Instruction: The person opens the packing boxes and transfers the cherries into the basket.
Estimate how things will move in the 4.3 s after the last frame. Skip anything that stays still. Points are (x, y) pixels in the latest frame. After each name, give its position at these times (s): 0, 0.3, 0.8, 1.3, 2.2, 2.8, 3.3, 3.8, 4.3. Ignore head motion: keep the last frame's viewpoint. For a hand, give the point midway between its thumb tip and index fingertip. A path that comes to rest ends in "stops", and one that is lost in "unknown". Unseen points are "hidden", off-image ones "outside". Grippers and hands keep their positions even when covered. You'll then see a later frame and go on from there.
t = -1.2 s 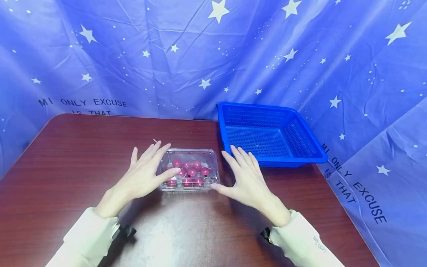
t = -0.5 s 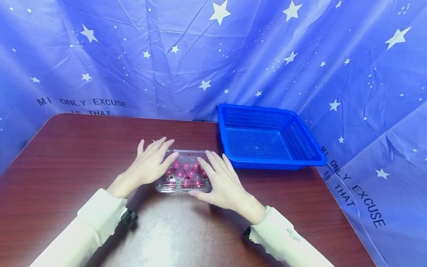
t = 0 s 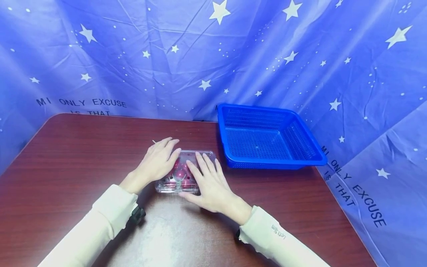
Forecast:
left hand: (184, 145) (187, 151) (186, 152) (181, 154) (176, 158) (174, 161) (178, 163) (180, 147) (184, 151)
right hand: (190, 178) (190, 178) (190, 178) (190, 178) (202, 173) (203, 172) (202, 166) (202, 162) (200, 160)

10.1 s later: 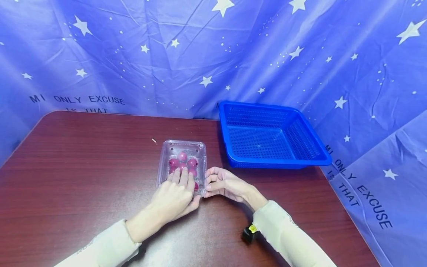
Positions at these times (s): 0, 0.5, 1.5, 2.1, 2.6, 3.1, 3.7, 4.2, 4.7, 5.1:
left hand: (200, 185) (202, 185) (202, 183) (201, 184) (201, 184) (200, 180) (201, 179) (200, 176) (196, 180) (195, 173)

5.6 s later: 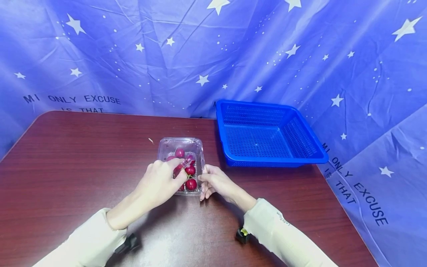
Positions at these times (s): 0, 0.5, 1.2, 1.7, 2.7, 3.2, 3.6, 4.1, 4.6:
left hand: (188, 169) (183, 163) (163, 158) (149, 159) (129, 162) (127, 174) (128, 182) (127, 186) (127, 181)

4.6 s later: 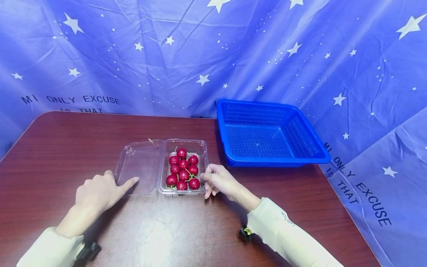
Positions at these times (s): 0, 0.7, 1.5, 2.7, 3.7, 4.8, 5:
left hand: (127, 182) (122, 176) (137, 160) (167, 175) stops
right hand: (209, 178) (208, 179) (208, 179) (208, 178) (208, 179) (209, 168) (206, 165)

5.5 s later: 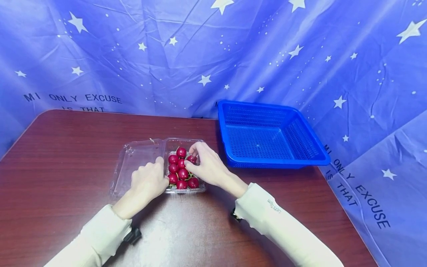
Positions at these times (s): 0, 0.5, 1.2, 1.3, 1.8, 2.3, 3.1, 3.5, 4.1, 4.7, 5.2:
red cherry: (183, 174) (183, 174) (183, 175) (183, 175) (182, 174) (182, 174) (181, 173) (183, 163) (196, 142) (209, 126) (226, 121)
right hand: (194, 159) (188, 168) (186, 177) (186, 178) (186, 178) (186, 178) (185, 177) (186, 167) (197, 145) (208, 129) (225, 123)

